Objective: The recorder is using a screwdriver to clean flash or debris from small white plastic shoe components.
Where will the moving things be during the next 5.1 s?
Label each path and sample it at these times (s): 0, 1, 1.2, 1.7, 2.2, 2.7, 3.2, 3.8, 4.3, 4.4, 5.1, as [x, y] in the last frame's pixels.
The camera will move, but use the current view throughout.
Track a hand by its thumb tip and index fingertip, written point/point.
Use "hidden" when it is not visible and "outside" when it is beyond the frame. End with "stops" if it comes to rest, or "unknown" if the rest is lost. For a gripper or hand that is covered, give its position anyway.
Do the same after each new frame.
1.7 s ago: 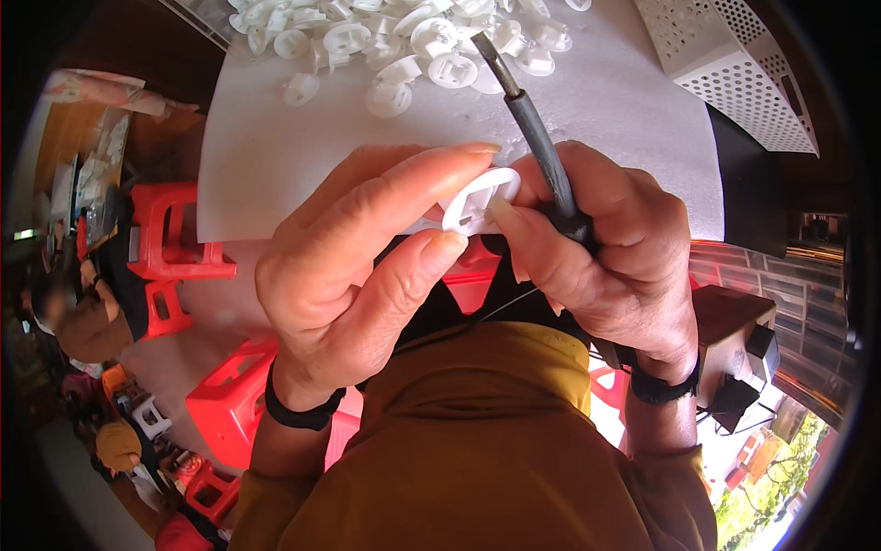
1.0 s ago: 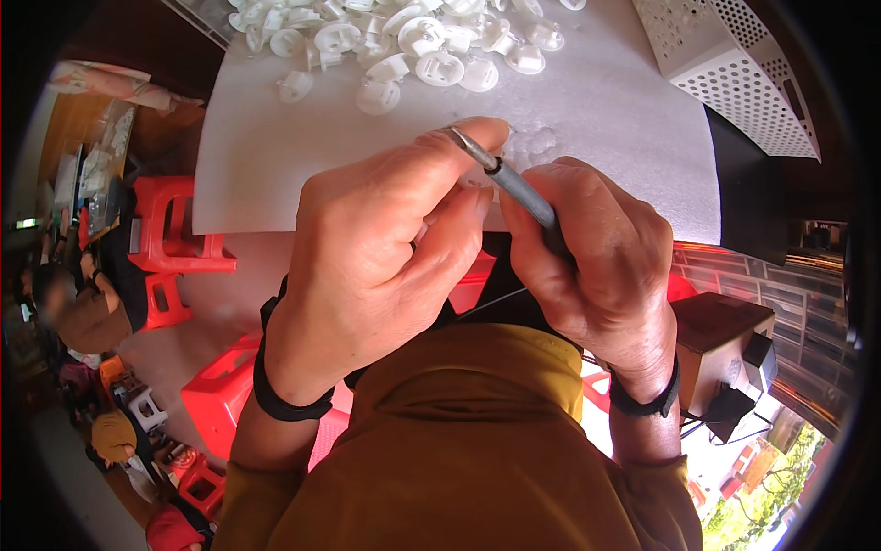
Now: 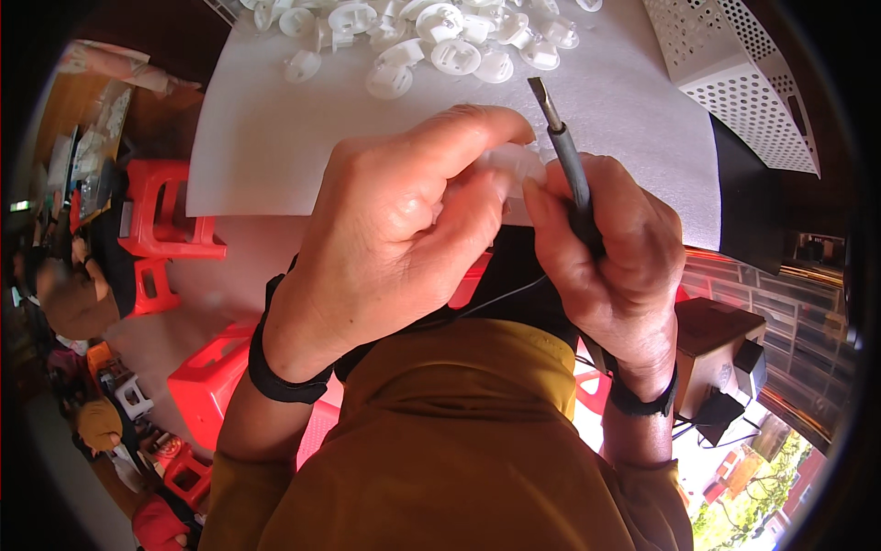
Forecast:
gray and black screwdriver: [570, 163] [545, 167] [602, 144] [542, 123] [522, 193] [512, 178] [501, 177] [503, 175] [524, 195] [521, 204] [466, 175]
round white plastic component: [515, 168] [504, 179] [498, 204] [474, 172] [448, 112] [450, 111] [452, 119] [452, 130] [442, 118] stops
left hand: [489, 172]/[518, 137] [464, 183]/[493, 166] [477, 212]/[499, 158] [441, 163]/[489, 126] [419, 103]/[455, 78] [426, 104]/[457, 79] [441, 108]/[465, 92] [432, 115]/[460, 108] [413, 105]/[449, 82] [412, 109]/[446, 80] [436, 133]/[449, 95]
right hand: [538, 200]/[551, 186] [522, 209]/[534, 197] [533, 216]/[539, 215] [490, 190]/[502, 181] [535, 238]/[532, 216] [533, 214]/[525, 188] [524, 223]/[516, 186] [514, 214]/[500, 196] [536, 242]/[523, 195] [530, 247]/[519, 197] [504, 236]/[499, 186]

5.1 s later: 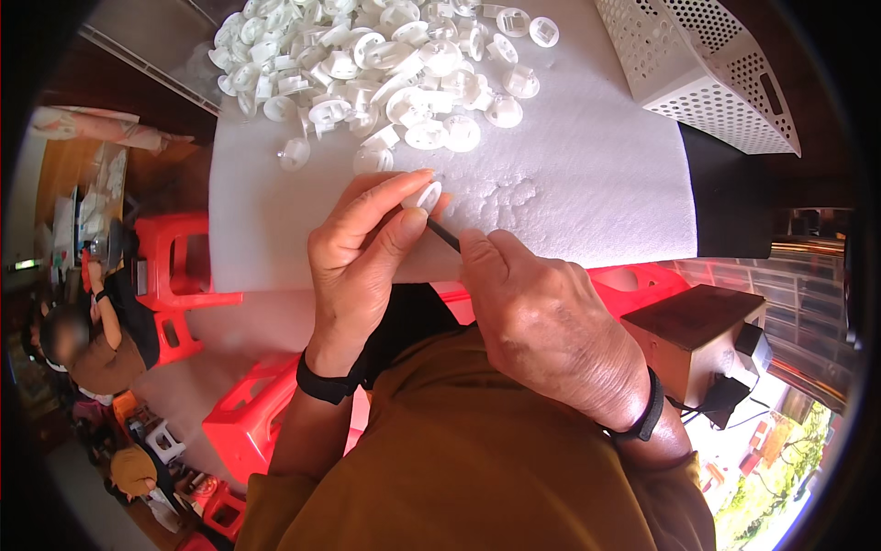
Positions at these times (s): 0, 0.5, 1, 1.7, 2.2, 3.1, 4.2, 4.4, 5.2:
gray and black screwdriver: [453, 242] [461, 205] [598, 61] [539, 132] [559, 143] [568, 172] [524, 195] stops
round white plastic component: [425, 198] [433, 229] hidden hidden hidden hidden hidden hidden hidden
round white plastic component: [522, 81] [522, 81] [522, 81] [494, 181] [488, 170] [510, 200] [496, 197] stops
left hand: [422, 213]/[428, 175] [414, 212]/[424, 164] [450, 223]/[462, 186] [475, 218]/[472, 141] [489, 190]/[490, 142] [495, 208]/[509, 158] [478, 201]/[502, 152] [476, 204]/[503, 156] [485, 201]/[501, 171]
right hand: [491, 289]/[482, 248] [454, 235]/[484, 231] [585, 81]/[592, 68] [512, 147]/[506, 179] [523, 172]/[528, 184] [530, 228]/[526, 213] [513, 217]/[521, 204] [520, 221]/[538, 210] [523, 221]/[542, 212]

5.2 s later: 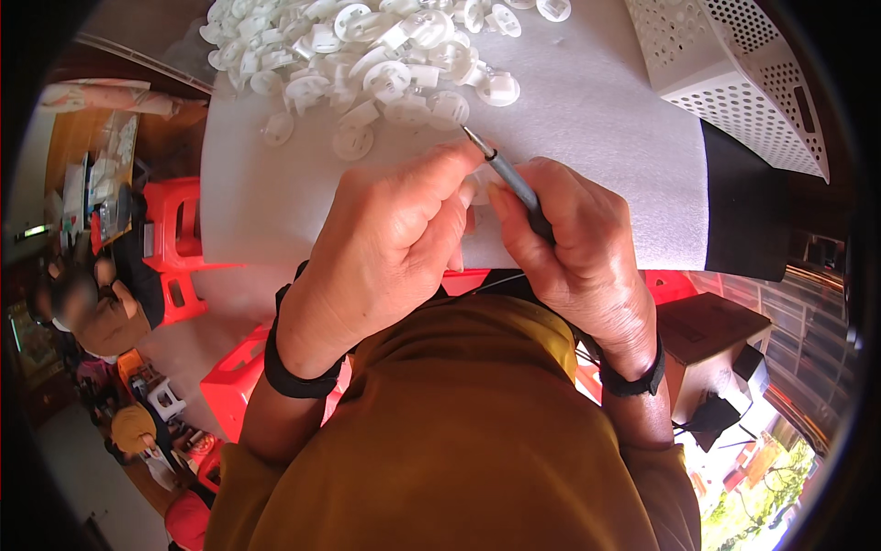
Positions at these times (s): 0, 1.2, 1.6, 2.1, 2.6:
gray and black screwdriver: [513, 180] [513, 188] [545, 145] [532, 214] [518, 205]
round white plastic component: [479, 186] [468, 169] [491, 168] [451, 139] [457, 143]
left hand: [461, 187]/[484, 153] [470, 179]/[492, 171] [466, 176]/[493, 135] [438, 147]/[457, 112] [442, 150]/[459, 115]
right hand: [504, 210]/[525, 203] [502, 208]/[509, 193] [501, 193]/[506, 201] [538, 250]/[543, 233] [531, 241]/[530, 225]

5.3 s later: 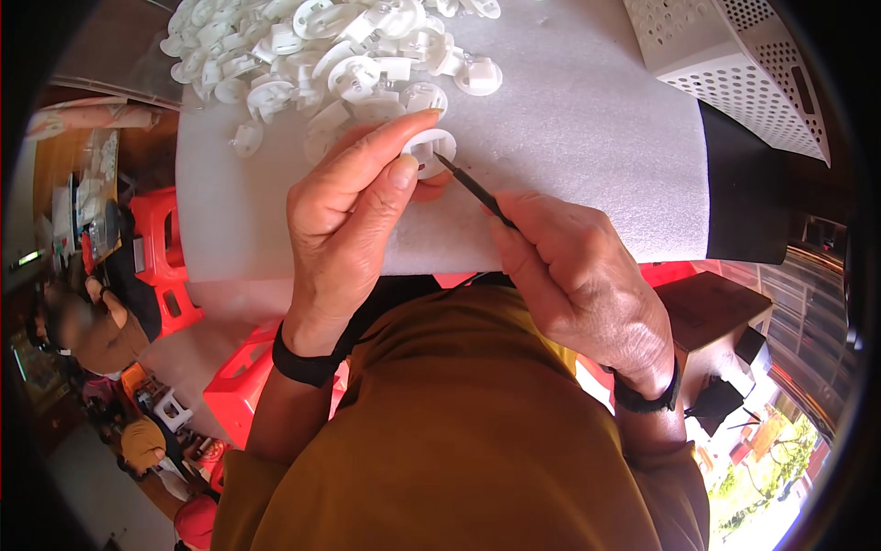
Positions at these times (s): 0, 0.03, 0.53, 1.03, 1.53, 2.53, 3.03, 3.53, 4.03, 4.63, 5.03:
gray and black screwdriver: [485, 197] [485, 197] [509, 191] [514, 200] [516, 191] [515, 179] [520, 181] [498, 117] [502, 118] [488, 130] [470, 126]
round white plastic component: [429, 153] [429, 153] [376, 144] outside hidden hidden hidden hidden hidden hidden hidden
round white plastic component: [424, 99] [424, 99] [424, 99] [424, 99] [424, 99] [424, 99] [407, 134] [456, 150] [446, 140] [415, 163] [421, 157]
left hand: [411, 159]/[429, 117] [412, 159]/[429, 117] [354, 162]/[364, 104] outside unknown
right hand: [504, 236]/[500, 219] [505, 235]/[502, 219] [526, 230]/[505, 211] [520, 227]/[517, 228] [523, 218]/[502, 203] [520, 221]/[510, 211] [523, 220]/[514, 209] [485, 178]/[486, 174] [485, 170]/[483, 172] [473, 179]/[481, 184] [458, 182]/[466, 186]

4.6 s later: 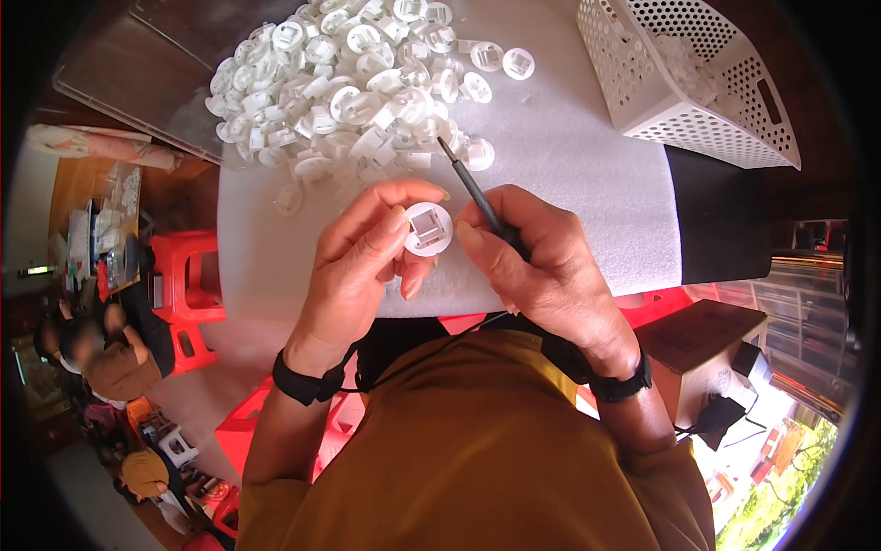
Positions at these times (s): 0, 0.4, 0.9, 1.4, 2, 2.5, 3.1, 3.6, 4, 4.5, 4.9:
gray and black screwdriver: [480, 200] [467, 196] [471, 197] [494, 194] [486, 194] [489, 191] [490, 193] [490, 192] [491, 193] [488, 192] [487, 183]
round white plastic component: [427, 229] [432, 224] [445, 249] [442, 246] [448, 238] stops
left hand: [390, 205]/[436, 199] [405, 216]/[440, 203] [419, 231]/[454, 228] [422, 221]/[453, 229] [428, 231]/[449, 220] [432, 243]/[454, 216] [431, 240]/[452, 212] [425, 235]/[445, 207] [425, 243]/[446, 203] stops
right hand: [470, 239]/[477, 241] [459, 241]/[466, 243] [451, 249]/[469, 235] [466, 244]/[477, 233] [460, 243]/[476, 248] [465, 242]/[478, 244] [467, 246]/[476, 239] [466, 243]/[476, 238] [466, 242]/[479, 239] [464, 243]/[475, 239] [463, 235]/[477, 231]

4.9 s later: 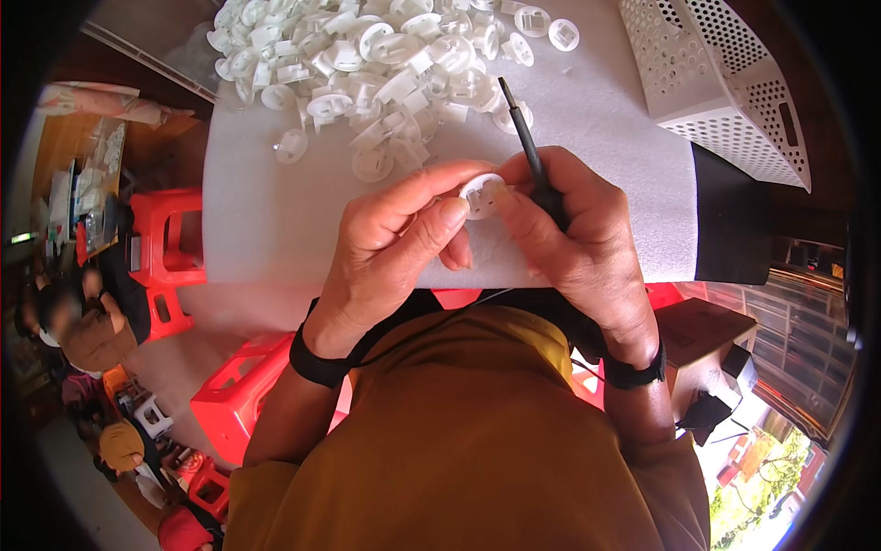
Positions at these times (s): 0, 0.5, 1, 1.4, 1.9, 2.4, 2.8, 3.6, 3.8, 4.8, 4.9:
gray and black screwdriver: [530, 149] [514, 145] [546, 160] [536, 170] [529, 173] [525, 178] [518, 191] [502, 193] [500, 193] [479, 219] [480, 217]
round white plastic component: [482, 197] [470, 194] [472, 214] [472, 213] [479, 212] [484, 216] [480, 219] [476, 205] [474, 205] [454, 217] [455, 214]
left hand: [457, 206]/[481, 171] [447, 200]/[460, 163] [457, 246]/[472, 178] [464, 249]/[460, 173] [467, 247]/[467, 179] [473, 243]/[474, 174] [461, 237]/[480, 189] [453, 224]/[470, 176] [449, 225]/[467, 177] [447, 221]/[469, 206] [445, 223]/[466, 205]
right hand: [499, 201]/[511, 200] [495, 202]/[502, 205] [514, 220]/[514, 214] [499, 232]/[497, 220] [494, 237]/[506, 223] [499, 239]/[514, 222] [498, 240]/[519, 227] [498, 230]/[511, 224] [495, 229]/[507, 223] [484, 245]/[503, 246] [485, 243]/[505, 246]

